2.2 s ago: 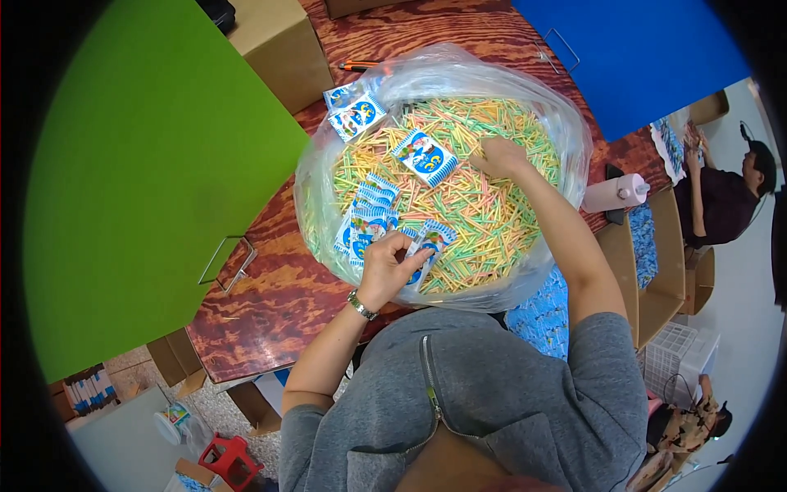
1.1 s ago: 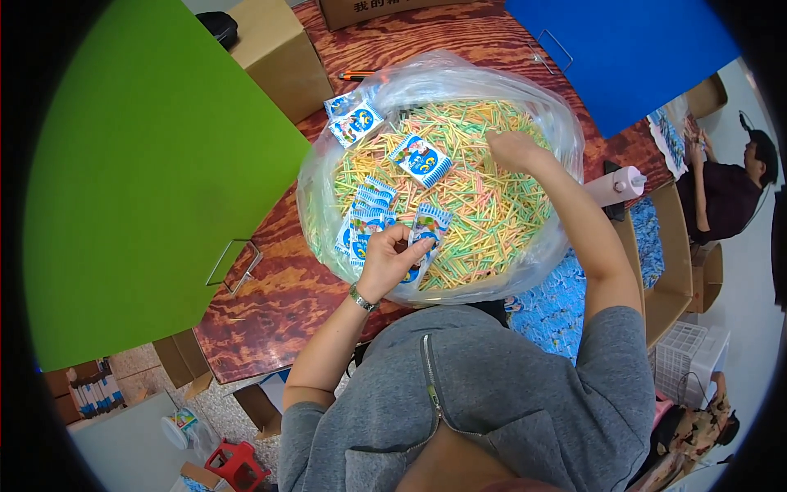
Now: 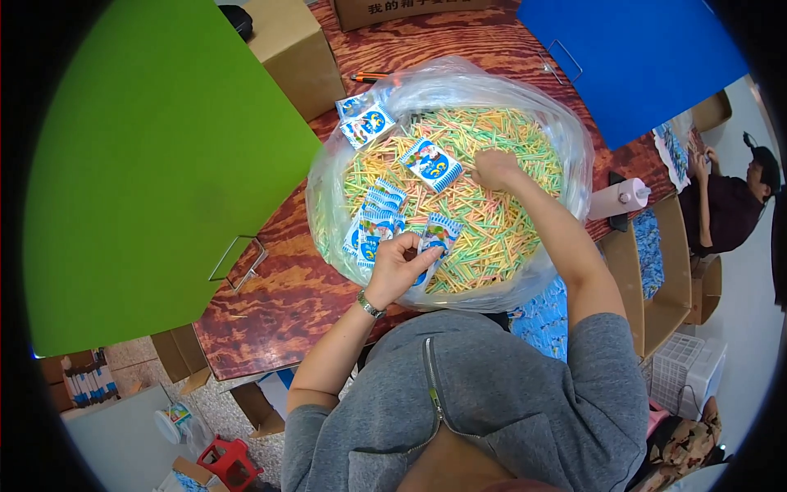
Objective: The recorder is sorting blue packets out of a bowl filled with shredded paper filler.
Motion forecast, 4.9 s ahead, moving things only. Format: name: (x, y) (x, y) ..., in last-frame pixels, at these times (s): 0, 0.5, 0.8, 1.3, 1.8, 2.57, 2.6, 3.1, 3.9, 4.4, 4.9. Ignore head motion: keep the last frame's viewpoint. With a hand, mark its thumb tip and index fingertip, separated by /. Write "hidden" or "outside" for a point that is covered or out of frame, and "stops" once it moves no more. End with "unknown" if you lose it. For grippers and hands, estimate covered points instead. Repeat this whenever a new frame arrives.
blue and white candy packet: (437, 241) (444, 218) (453, 171) (466, 176) (390, 191) (398, 199) (398, 199) (394, 211) (378, 217) (381, 242) (383, 236)
stack of blue and white packets: (432, 165) (432, 165) (432, 165) (432, 165) (432, 165) (432, 165) (432, 165) (432, 165) (432, 165) (426, 161) (391, 136)
bunch of pastel candy sticks: (473, 170) (496, 174) (494, 204) (489, 224) (460, 211) (399, 185) (400, 186) (407, 200) hidden hidden hidden
left hand: (434, 251)/(427, 256) (444, 234)/(445, 231) (453, 173)/(459, 165) (461, 178)/(471, 173) (393, 203)/(391, 206) (393, 215)/(377, 214) (394, 214)/(378, 213) (392, 219)/(379, 215) (394, 230)/(384, 212) (384, 257)/(372, 248) (391, 251)/(380, 237)
right hand: (475, 175)/(484, 167) (495, 164)/(498, 162) (489, 180)/(478, 186) (464, 206)/(463, 214) (450, 161)/(453, 151) (411, 194)/(386, 166) (409, 197)/(383, 167) (422, 208)/(379, 172) (386, 213)/(355, 189) (429, 189)/(427, 143) (412, 152)/(380, 122)

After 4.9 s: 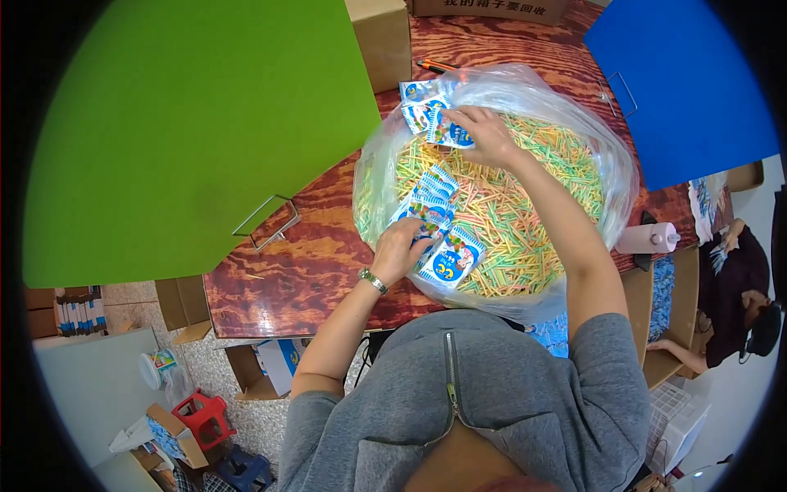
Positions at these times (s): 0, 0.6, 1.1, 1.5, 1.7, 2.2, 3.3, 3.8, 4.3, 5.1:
blue and white candy packet: (454, 258) (454, 258) (458, 258) (467, 251) (462, 246) (461, 253) (471, 254) (472, 251) (512, 162) (461, 191)
bunch of pastel candy sticks: hidden hidden hidden hidden hidden hidden (553, 142) (559, 139) (538, 217) (497, 181)
left hand: (430, 242)/(422, 226) (426, 229)/(419, 211) (455, 251)/(456, 237) (474, 249)/(458, 247) (468, 246)/(451, 246) (456, 249)/(442, 249) (471, 255)/(458, 254) (473, 251)/(460, 252) (512, 169)/(519, 166) (463, 202)/(446, 198)
right hand: (469, 149)/(445, 112) (466, 245)/(479, 225) (481, 245)/(475, 232) (490, 238)/(486, 226) (508, 175)/(502, 166) (548, 145)/(548, 129) (556, 152)/(554, 139) (559, 144)/(562, 137) (522, 197)/(523, 209) (505, 198)/(513, 187)

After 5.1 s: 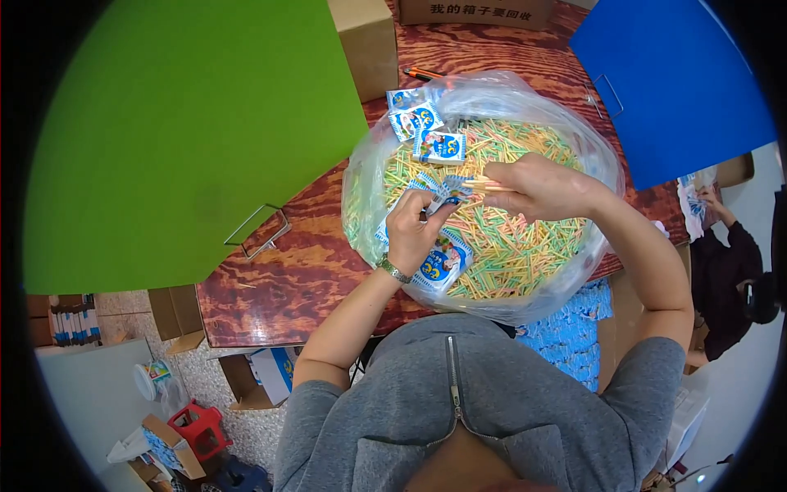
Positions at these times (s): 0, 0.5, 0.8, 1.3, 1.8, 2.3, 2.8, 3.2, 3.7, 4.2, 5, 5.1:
blue and white candy packet: (448, 197) (445, 205) (437, 215) (408, 241) (407, 238) (408, 227) (408, 227) (408, 227) (408, 227) (408, 227) hidden hidden
blue and white candy packet: (443, 262) (443, 262) (443, 262) (443, 262) (441, 261) (460, 248) (471, 233) (505, 226) (470, 229) (463, 233) (460, 223) (461, 216)
bunch of pastel candy sticks: (482, 186) (473, 194) (457, 206) hidden hidden hidden hidden hidden hidden hidden hidden hidden
left hand: (450, 207)/(433, 204) (442, 212)/(431, 209) (447, 220)/(437, 203) (401, 244)/(402, 240) (407, 239)/(396, 218) (458, 249)/(444, 247) (459, 235)/(451, 239) (463, 256)/(451, 231) (471, 241)/(460, 242) (461, 242)/(452, 246) (462, 236)/(456, 239) (462, 228)/(460, 229)
right hand: (490, 202)/(498, 191) (484, 209)/(499, 196) (477, 226)/(469, 189) (453, 204)/(443, 180) (469, 241)/(465, 228) (476, 235)/(474, 223) (480, 223)/(468, 184) (507, 219)/(503, 205) (517, 163)/(512, 156) (532, 151)/(532, 140) (544, 151)/(545, 143) (547, 151)/(550, 146)

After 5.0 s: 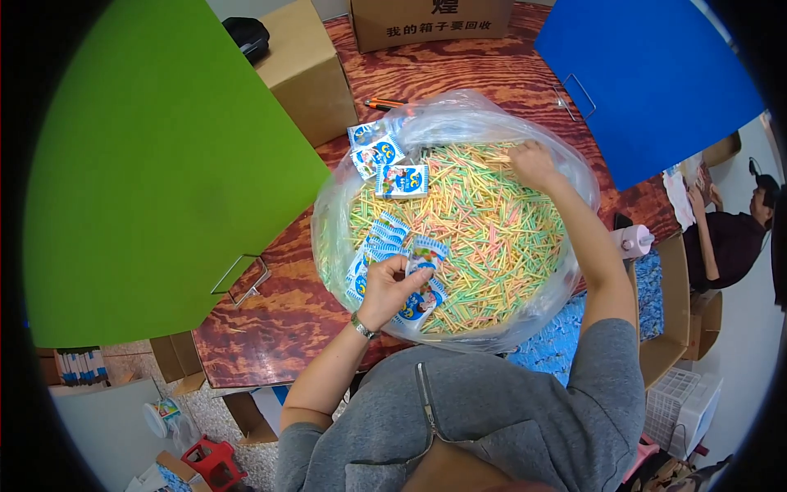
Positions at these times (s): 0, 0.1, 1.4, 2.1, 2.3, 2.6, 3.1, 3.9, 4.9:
blue and white candy packet: (424, 261) (424, 253) (415, 240) (396, 250) (399, 251) (396, 246) (398, 252) (399, 255) (409, 248)
bunch of pastel candy sticks: (507, 156) (509, 159) (438, 224) (427, 236) (434, 238) (435, 238) (435, 239) (421, 245) (406, 235)
left hand: (428, 273)/(423, 275) (427, 264)/(426, 265) (421, 246)/(403, 244) (415, 248)/(397, 244) (411, 247)/(397, 243) (409, 246)/(393, 243) (400, 252)/(393, 244) (417, 254)/(404, 245) (426, 244)/(409, 235)
right hand: (514, 167)/(515, 158) (517, 167)/(520, 161) (443, 248)/(422, 209) (437, 259)/(406, 216) (449, 259)/(417, 212) (457, 256)/(415, 207) (454, 255)/(415, 205) (448, 250)/(401, 205) (452, 248)/(385, 193)

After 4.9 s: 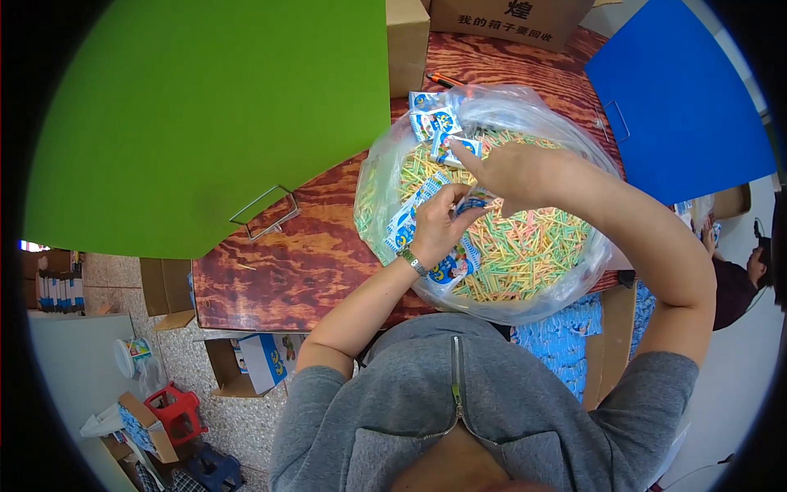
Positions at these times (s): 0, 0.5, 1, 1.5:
blue and white candy packet: (471, 204) (479, 189) (410, 240) hidden
left hand: (479, 208)/(466, 196) (492, 203)/(483, 186) (409, 246)/(405, 239) (449, 245)/(446, 217)
right hand: (510, 213)/(460, 150) (498, 188)/(470, 150) (459, 248)/(469, 233) (484, 242)/(477, 229)

